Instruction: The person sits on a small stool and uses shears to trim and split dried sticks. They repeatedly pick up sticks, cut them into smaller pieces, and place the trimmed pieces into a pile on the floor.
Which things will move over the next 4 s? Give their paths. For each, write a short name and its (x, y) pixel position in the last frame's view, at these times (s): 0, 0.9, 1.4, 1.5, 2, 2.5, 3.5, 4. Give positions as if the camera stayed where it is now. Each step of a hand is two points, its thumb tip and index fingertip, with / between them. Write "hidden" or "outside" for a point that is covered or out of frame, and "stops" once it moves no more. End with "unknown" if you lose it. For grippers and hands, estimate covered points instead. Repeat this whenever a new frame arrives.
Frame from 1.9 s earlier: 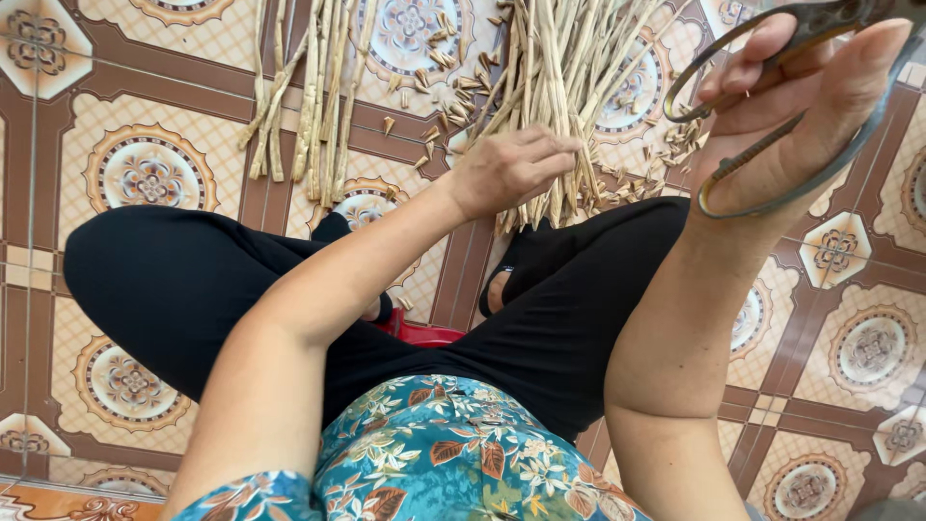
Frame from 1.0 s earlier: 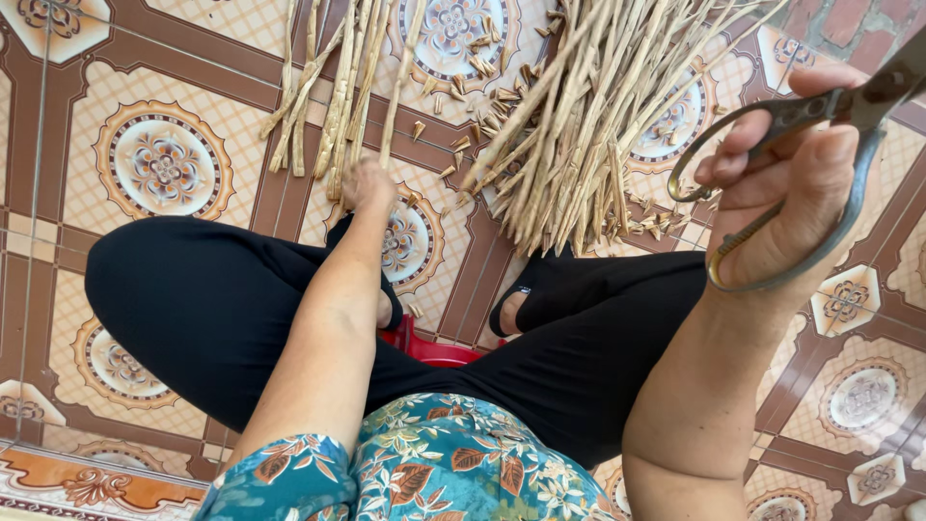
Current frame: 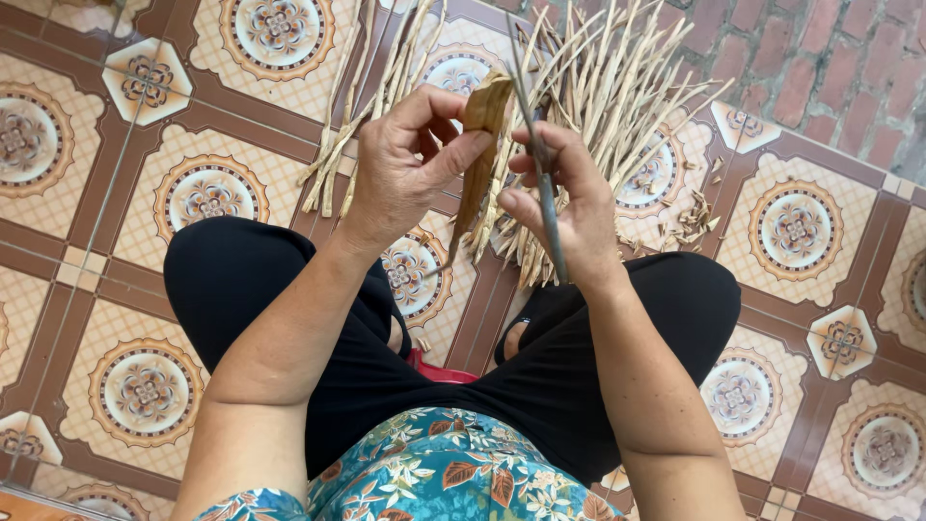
dried stick with a flat wide end: (476, 174) (475, 166) (507, 183) (512, 179) (521, 176) (496, 177) (486, 205) (536, 182)
left hand: (488, 138)/(480, 118) (481, 146)/(473, 126) (527, 188)/(496, 172) (527, 192)/(499, 173) (529, 192)/(513, 173) (519, 179)/(511, 146) (525, 178)/(505, 162) (524, 193)/(538, 193)
right hand: (498, 196)/(523, 134) (485, 201)/(515, 142) (519, 195)/(569, 126) (525, 191)/(567, 127) (556, 174)/(589, 122) (540, 180)/(582, 133) (542, 161)/(583, 104) (652, 105)/(685, 74)

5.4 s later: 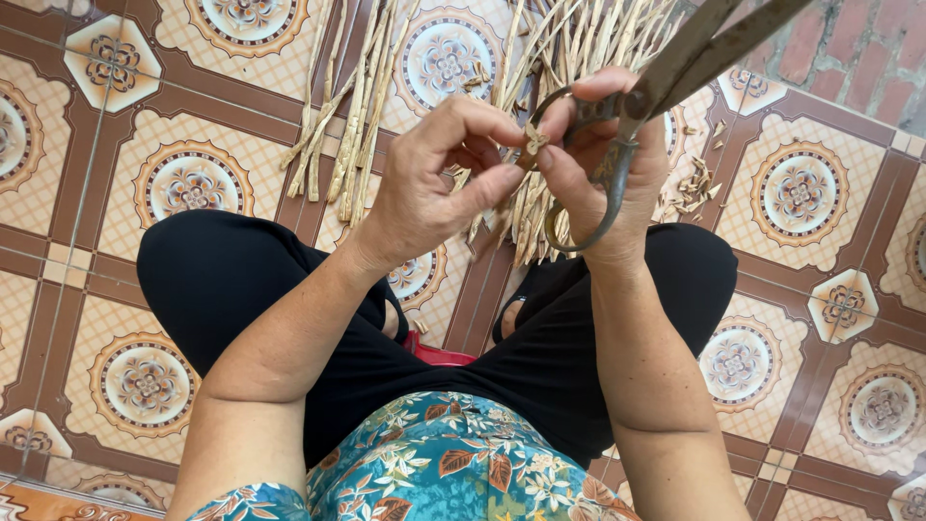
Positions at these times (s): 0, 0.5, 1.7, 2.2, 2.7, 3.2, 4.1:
dried stick with a flat wide end: (518, 171) (512, 181) (466, 181) (463, 173) (464, 166) (468, 165) (592, 133)
left hand: (516, 171)/(513, 143) (510, 159)/(501, 151) (433, 110)/(429, 96) (421, 108)/(426, 90) (417, 97)/(418, 96) (419, 94)/(422, 87) (583, 220)/(589, 214)
right hand: (535, 147)/(578, 103) (524, 152)/(563, 108) (458, 215)/(498, 132) (448, 201)/(494, 121) (449, 202)/(496, 126) (460, 195)/(500, 136) (867, 97)/(811, 70)

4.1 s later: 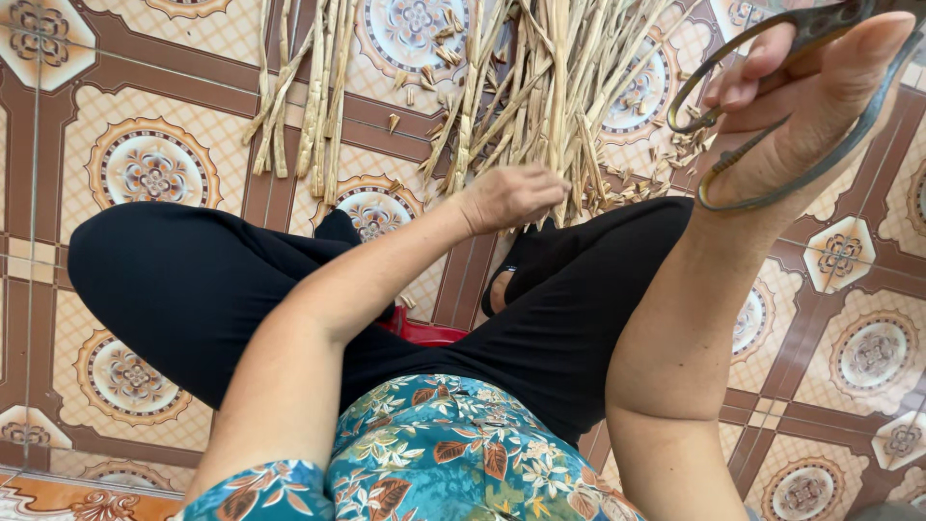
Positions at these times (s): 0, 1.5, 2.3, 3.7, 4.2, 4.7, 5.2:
tapered golden dried stick: hidden (356, 93) (420, 169) (422, 136) (422, 152) (413, 152) (395, 133)
left hand: (554, 201)/(559, 195) (372, 161)/(348, 147) (446, 271)/(426, 221) (414, 109)/(424, 66) (422, 110)/(436, 87) (419, 109)/(430, 85) (389, 78)/(419, 70)
right hand: (878, 68)/(809, 29) (694, 4)/outside (681, 1)/outside (432, 182)/(476, 73) (417, 185)/(460, 85) (419, 178)/(447, 104) (442, 131)/(457, 97)

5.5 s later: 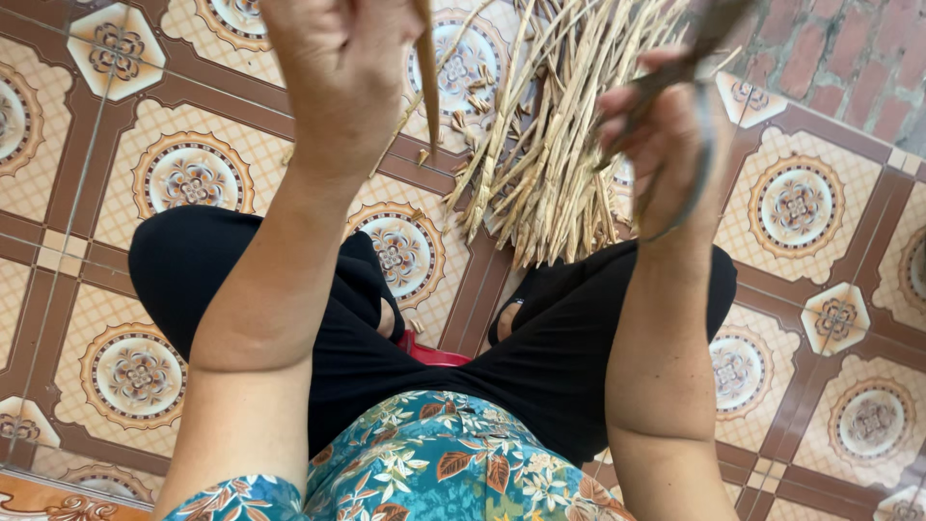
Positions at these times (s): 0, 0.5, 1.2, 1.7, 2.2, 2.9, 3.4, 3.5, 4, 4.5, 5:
tapered golden dried stick: (428, 65) (578, 117) hidden hidden hidden hidden hidden hidden hidden hidden hidden
thin dried stick: (441, 61) (441, 61) (441, 61) (458, 11) (506, 121) (469, 112) (482, 143) (482, 144) (481, 161) (463, 160) (520, 91)
left hand: outside (567, 194)/(575, 191) (388, 178)/(375, 167) (442, 45)/(439, 29) (452, 68)/(451, 30) (470, 92)/(473, 65) (469, 102)/(463, 95) (468, 103)/(463, 102) (470, 95)/(471, 94) (460, 91)/(459, 88) (561, 185)/(558, 177)
right hand: (677, 92)/(649, 72) (860, 96)/(812, 76) (826, 76)/(768, 64) (772, 76)/(727, 61) (523, 137)/(555, 86) (479, 167)/(513, 100) (462, 175)/(514, 94) (462, 175)/(512, 98) (455, 182)/(506, 106) (456, 175)/(480, 123) (776, 52)/(746, 32)

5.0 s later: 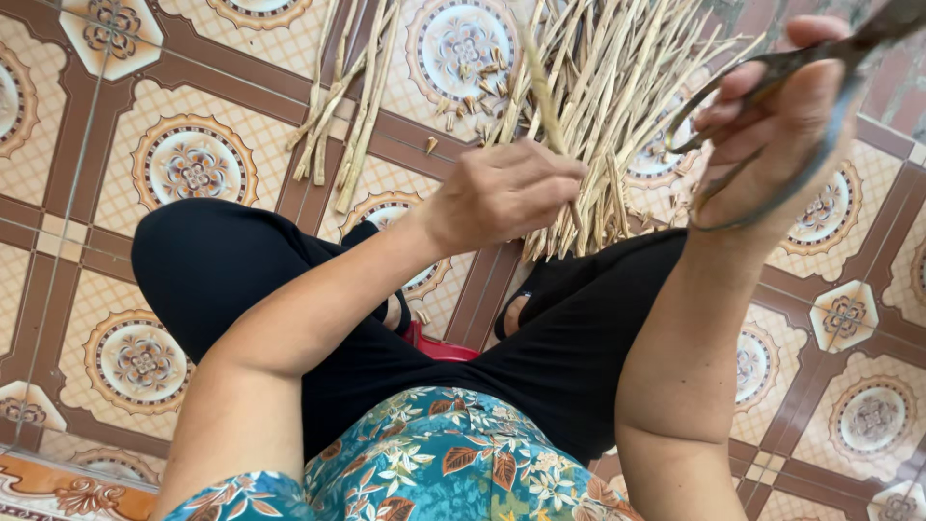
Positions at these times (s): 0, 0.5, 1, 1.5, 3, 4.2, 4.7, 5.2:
thick ridged dried stick: (370, 109) (370, 109) (382, 80) (416, 30) (466, 168) (470, 172) (456, 160) (591, 87)
left hand: (579, 194)/(577, 187) (452, 152)/(460, 139) (357, 160)/(347, 157) (428, 91)/(424, 68) (447, 95)/(440, 95) (446, 90)/(441, 100) (434, 71)/(431, 80) (600, 191)/(624, 183)
right hand: (823, 72)/(791, 46) (795, 79)/(772, 69) (726, 63)/(716, 56) (693, 42)/(686, 37) (452, 181)/(497, 92) (443, 190)/(488, 107) (476, 166)/(498, 122) outside/(852, 43)

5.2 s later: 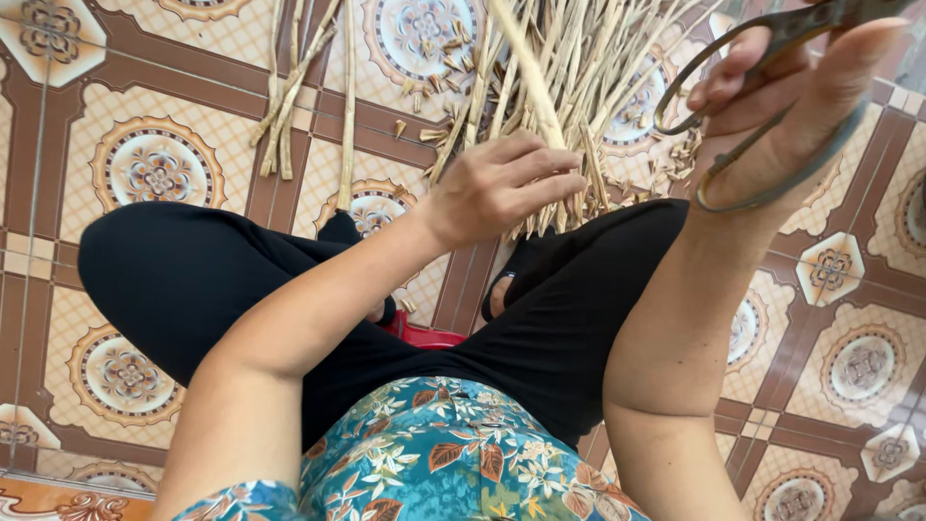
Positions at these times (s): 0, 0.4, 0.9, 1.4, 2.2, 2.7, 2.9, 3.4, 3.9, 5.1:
thick ridged dried stick: (532, 80) (533, 100) hidden hidden hidden hidden hidden hidden hidden hidden
long pale dried stick: (349, 101) (349, 101) (357, 64) (414, 55) (374, 153) (336, 148) (338, 165) (311, 192) (330, 182) (382, 183)
left hand: (553, 186)/(575, 176) (511, 191)/(524, 184) (370, 164)/(367, 165) (457, 148)/(462, 130) (438, 132)/(443, 98) (423, 129)/(426, 93) (428, 138)/(419, 117) (412, 143)/(381, 109) (410, 121)/(402, 91) (373, 80)/(374, 81)
right hand: (863, 70)/(782, 19) (843, 61)/(770, 23) (730, 20)/(679, 17) (739, 1)/outside (439, 147)/(447, 77) (453, 175)/(485, 73) (447, 192)/(470, 94) (443, 168)/(458, 102) (422, 183)/(442, 110) (405, 191)/(444, 111)

